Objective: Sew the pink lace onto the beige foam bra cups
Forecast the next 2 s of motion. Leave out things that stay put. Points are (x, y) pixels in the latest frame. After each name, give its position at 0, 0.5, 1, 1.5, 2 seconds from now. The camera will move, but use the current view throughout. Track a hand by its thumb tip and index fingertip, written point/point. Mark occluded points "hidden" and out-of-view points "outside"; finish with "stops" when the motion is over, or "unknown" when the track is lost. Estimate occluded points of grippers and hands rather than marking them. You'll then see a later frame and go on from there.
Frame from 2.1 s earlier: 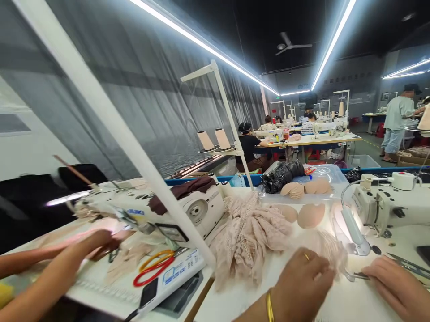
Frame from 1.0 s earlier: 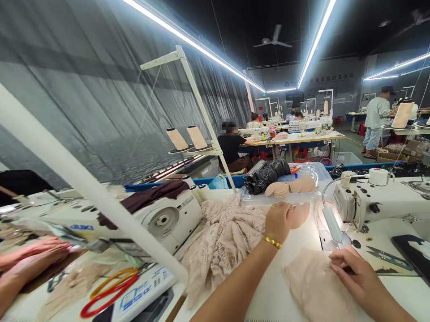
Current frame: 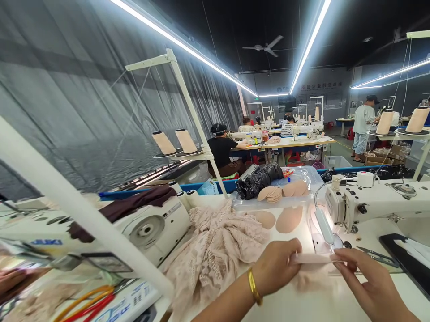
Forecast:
pink lace piece: (316, 271) (292, 244) (288, 248) (288, 248) (292, 237)
left hand: (297, 265)/(297, 264) (315, 268)/(318, 268) (323, 261)/(321, 264) (328, 265)/(325, 261) (329, 254)/(327, 251)
right hand: (338, 267)/(332, 256) (334, 263)/(330, 270) (345, 263)/(333, 266) (346, 261)/(333, 263) (346, 256)/(334, 255)

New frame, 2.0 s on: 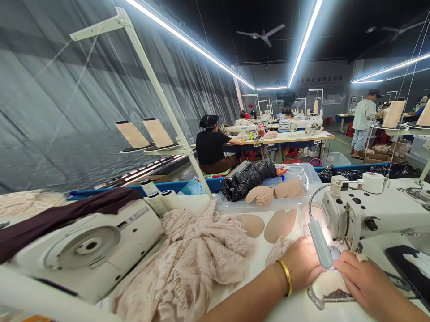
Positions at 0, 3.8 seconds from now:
pink lace piece: (284, 248) (355, 303)
left hand: (327, 271)/(324, 267) (346, 315)/(342, 311)

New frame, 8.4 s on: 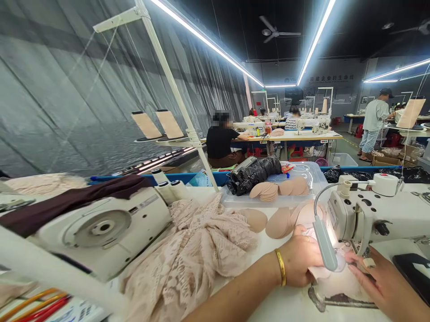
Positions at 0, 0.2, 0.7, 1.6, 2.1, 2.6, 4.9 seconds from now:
pink lace piece: (331, 277) (330, 277) (330, 275) (333, 278) (334, 279) (317, 234) hidden
beige foam bra cup: (322, 274) (322, 274) (322, 273) (319, 251) (318, 249) (313, 232) hidden
left hand: (314, 272)/(320, 272) (316, 272)/(319, 272) (317, 275)/(323, 274) (329, 298)/(321, 293) (329, 295)/(320, 292) (326, 274)/(322, 271) unknown
right hand: (352, 270)/(343, 259) (353, 263)/(344, 255) (352, 266)/(345, 260) (349, 293)/(343, 297) (347, 289)/(345, 297) (346, 272)/(336, 268) unknown

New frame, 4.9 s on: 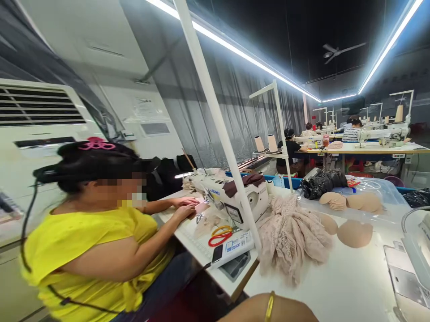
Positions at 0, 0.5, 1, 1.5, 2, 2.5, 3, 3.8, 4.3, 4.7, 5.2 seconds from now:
pink lace piece: (281, 215) (280, 214) (316, 233) (381, 310) (384, 316) (392, 286) outside (391, 319) (394, 320) (402, 318) outside
beige foam bra cup: (327, 223) (327, 223) (327, 223) (327, 223) (327, 223) (327, 223) (327, 223) (327, 223) (327, 217) (384, 300) outside
small metal thread snips: hidden hidden outside outside (402, 309) outside hidden hidden hidden hidden hidden

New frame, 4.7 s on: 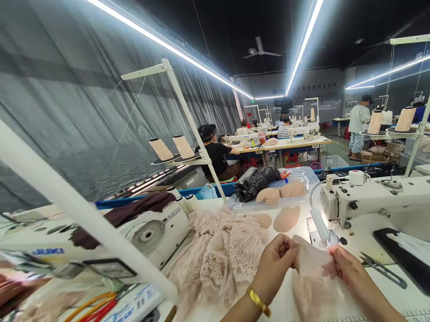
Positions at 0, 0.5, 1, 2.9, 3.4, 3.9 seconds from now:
pink lace piece: (316, 279) (318, 300) (312, 250) (293, 240) (293, 236) (292, 236)
beige foam bra cup: (306, 273) (310, 298) hidden hidden hidden hidden
left hand: (301, 248)/(293, 254) outside/(335, 268) (300, 251)/(297, 259) unknown
right hand: (335, 245)/(324, 261) (330, 303)/(323, 312) (333, 254)/(320, 254) (340, 253)/(329, 253) (340, 250)/(329, 250) (338, 250)/(332, 253)

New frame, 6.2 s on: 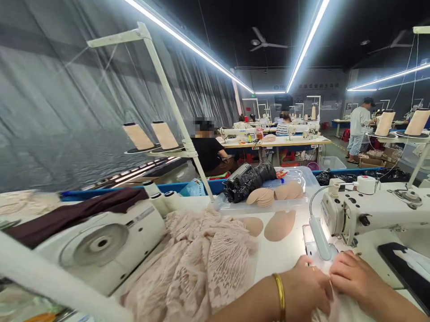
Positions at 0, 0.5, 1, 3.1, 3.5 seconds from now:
pink lace piece: (339, 302) (327, 297) (326, 297) (337, 272) (329, 276)
beige foam bra cup: hidden (332, 287) (332, 286) hidden (326, 280)
left hand: outside (318, 313)/(321, 308) (323, 311)/(321, 309) (329, 268)/(331, 270) (329, 296)/(332, 273)

